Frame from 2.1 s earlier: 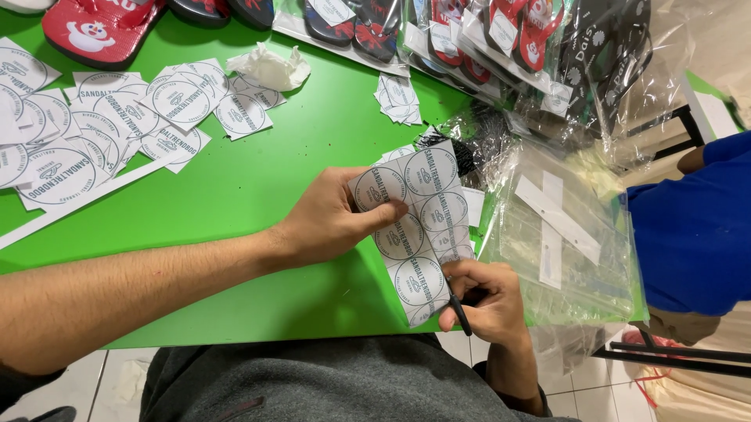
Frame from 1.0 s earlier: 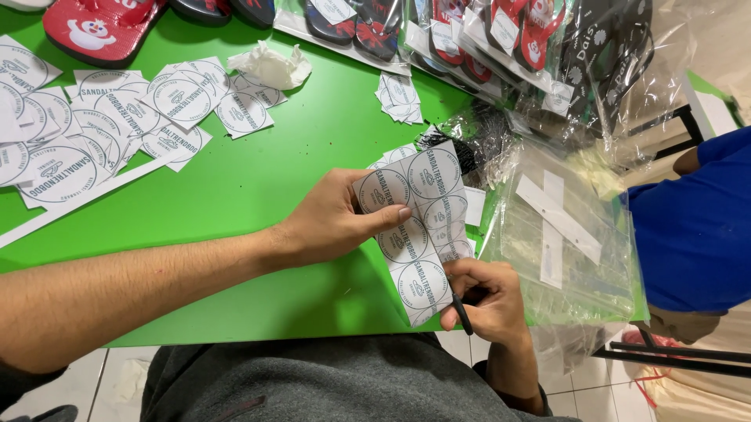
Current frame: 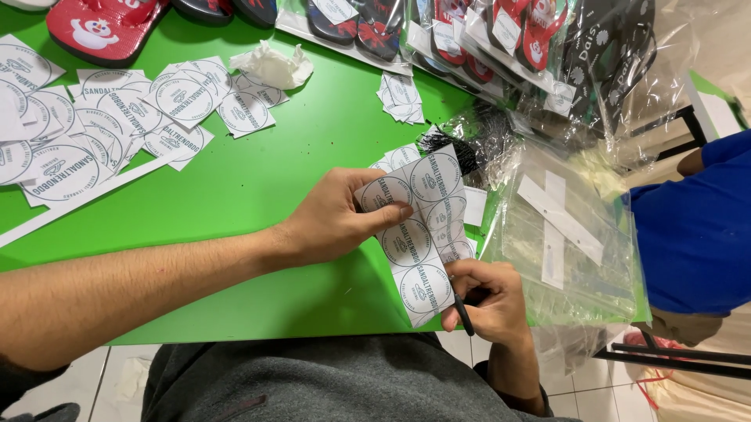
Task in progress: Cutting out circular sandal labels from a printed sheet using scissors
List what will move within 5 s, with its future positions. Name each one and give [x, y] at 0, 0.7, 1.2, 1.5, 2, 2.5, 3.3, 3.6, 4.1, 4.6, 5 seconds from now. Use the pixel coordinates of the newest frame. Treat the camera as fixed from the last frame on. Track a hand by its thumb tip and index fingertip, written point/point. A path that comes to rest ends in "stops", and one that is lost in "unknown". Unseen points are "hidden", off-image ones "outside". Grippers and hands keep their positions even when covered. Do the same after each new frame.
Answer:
black-handled scissors: [453, 293] [455, 295] [448, 284] [447, 285] [454, 298] [455, 298] [457, 301] [457, 301] [458, 304] stops
printed sheet of circular labels: [417, 232] [417, 235] [415, 237] [414, 238] [416, 241] [417, 245] [417, 248] [416, 248] [417, 250] stops
left hand: [406, 210]/[404, 212] [412, 215]/[408, 215] [414, 214]/[407, 219] [411, 206]/[402, 216] [411, 212]/[401, 221] [418, 215]/[403, 226] [411, 222]/[399, 230] [413, 218]/[401, 227] [411, 224]/[394, 234] stops

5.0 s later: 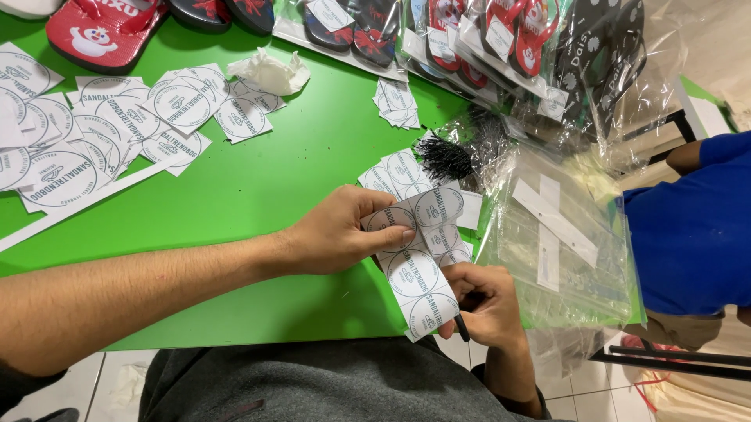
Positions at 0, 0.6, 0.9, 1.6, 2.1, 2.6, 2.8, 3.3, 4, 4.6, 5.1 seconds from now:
black-handled scissors: [456, 311] [457, 311] [456, 311] [456, 312] [455, 309] [443, 286] [443, 286] [455, 265] [498, 241] [532, 235] [508, 231]
printed sheet of circular labels: [414, 258] [415, 259] [414, 260] [414, 265] [412, 263] [413, 267] [412, 267] [408, 259] [406, 220] [434, 203] [417, 227]
left hand: [409, 230]/[390, 240] [413, 231]/[393, 244] [416, 237]/[387, 246] [415, 243]/[387, 251] [416, 241]/[385, 250] [415, 246]/[386, 253] [416, 245]/[395, 255] [414, 224]/[395, 234] [397, 186]/[390, 192] [335, 147]/[423, 167] [400, 264]/[423, 177]
right hand: [432, 333]/[432, 288] [433, 334]/[432, 286] [435, 332]/[437, 294] [428, 329]/[434, 288] [425, 323]/[430, 286] [429, 326]/[431, 284] [427, 323]/[431, 282] [444, 302]/[446, 264] [452, 264]/[472, 242] [485, 248]/[503, 233] [464, 248]/[480, 231]

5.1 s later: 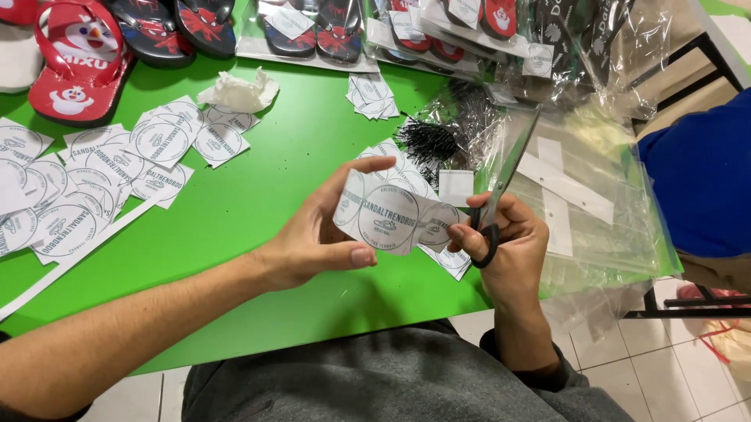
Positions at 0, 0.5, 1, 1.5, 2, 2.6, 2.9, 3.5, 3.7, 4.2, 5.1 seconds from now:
black-handled scissors: [494, 202] [518, 205] [472, 214] [480, 212] [490, 210] [478, 210] [484, 207] [466, 241] [447, 267] [429, 275] [409, 271]
printed sheet of circular labels: [397, 215] [403, 155] [350, 194] [359, 201] [362, 211] [357, 236] [358, 234] [354, 225] [349, 221] [320, 227] [331, 223]
left hand: [372, 255]/[392, 165] [304, 181]/[399, 184] [377, 225]/[372, 216] [377, 208]/[372, 223] [371, 238]/[401, 204] [361, 243]/[395, 247] [347, 237]/[400, 232] [347, 219]/[383, 202] [342, 222]/[364, 213] [360, 202]/[341, 215] [368, 196]/[350, 213]
right hand: [452, 226]/[467, 207] [470, 217]/[492, 201] [431, 241]/[450, 215] [437, 234]/[459, 208] [444, 233]/[468, 208] [436, 236]/[458, 210] [441, 233]/[463, 207] [438, 277]/[450, 242] [440, 312]/[438, 271] [428, 316]/[423, 285] [408, 317]/[404, 282]

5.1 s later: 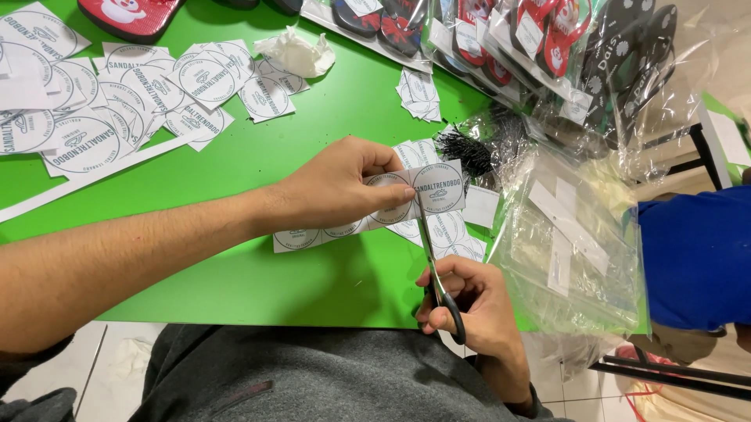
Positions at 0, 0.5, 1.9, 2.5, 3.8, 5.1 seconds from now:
left hand: [413, 191]/[391, 204] [416, 190]/[390, 202] [416, 194]/[376, 204] [409, 210]/[386, 219] [413, 209]/[365, 212] [410, 198]/[380, 212]

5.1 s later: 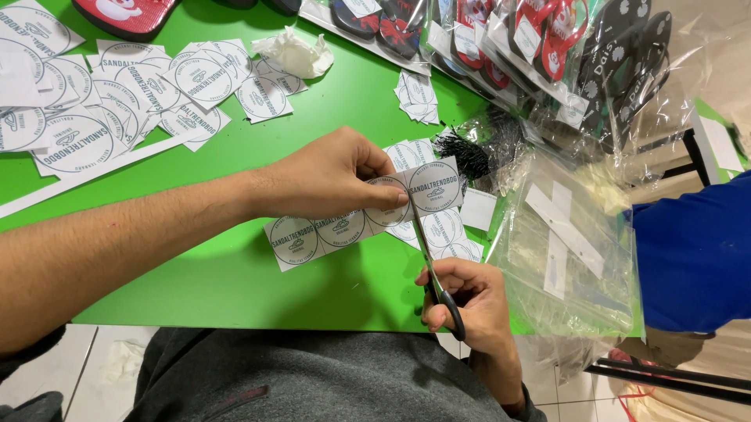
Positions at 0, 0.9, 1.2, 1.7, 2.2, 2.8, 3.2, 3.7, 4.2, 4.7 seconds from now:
black-handled scissors: [429, 270] [431, 271] [430, 271] [431, 271] [430, 270] [430, 269] [463, 251] [475, 260] [500, 257] [469, 257]
printed sheet of circular labels: [364, 215] [364, 218] [366, 224] [366, 223] [367, 229] [344, 236] [347, 256] [356, 283] [383, 249] [382, 195]
left hand: [408, 200]/[378, 214] [407, 201]/[374, 215] [407, 208]/[373, 218] [407, 209]/[366, 215] [409, 213]/[371, 221] [412, 213]/[392, 230] [417, 242]/[390, 247] [423, 277]/[407, 265] [394, 249]/[394, 248] [400, 191]/[379, 199]
right hand: [428, 319]/[421, 283] [427, 322]/[422, 283] [428, 323]/[422, 285] [429, 322]/[422, 284] [426, 317]/[422, 283] [412, 305]/[420, 282] [435, 284]/[440, 261] [429, 275]/[447, 257] [455, 260]/[474, 249] [438, 281]/[447, 260]

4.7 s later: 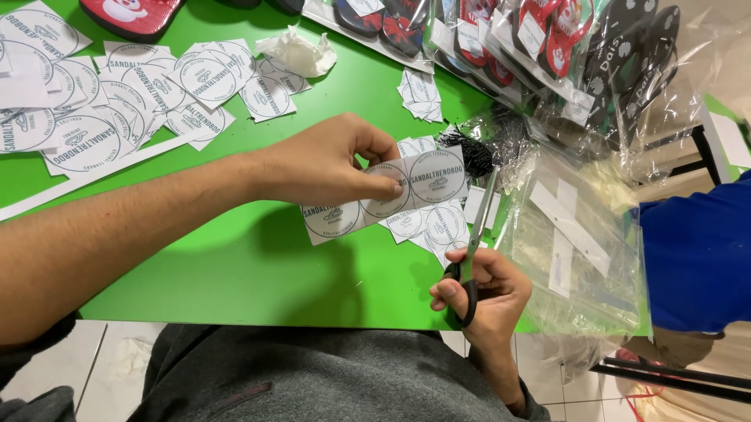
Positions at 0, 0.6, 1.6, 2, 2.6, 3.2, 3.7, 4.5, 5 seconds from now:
black-handled scissors: [472, 256] [439, 280] [435, 282] stops
printed sheet of circular labels: [384, 193] [376, 185] [394, 213] [393, 212] [394, 211] [391, 209] [390, 208] [387, 209] [389, 216]
left hand: [402, 190]/[381, 197] [405, 177]/[381, 188] [413, 206]/[389, 220] [412, 205]/[377, 217] [412, 204]/[382, 218] [411, 202]/[375, 216] [409, 202]/[375, 216] [405, 203]/[352, 196] [405, 211]/[365, 216]
right hand: [440, 280]/[450, 259] [421, 316]/[424, 284] [422, 324]/[421, 288] [426, 327]/[422, 286] [425, 324]/[421, 287] [426, 322]/[423, 284] [423, 319]/[424, 285] [424, 324]/[424, 285] [427, 326]/[425, 286]

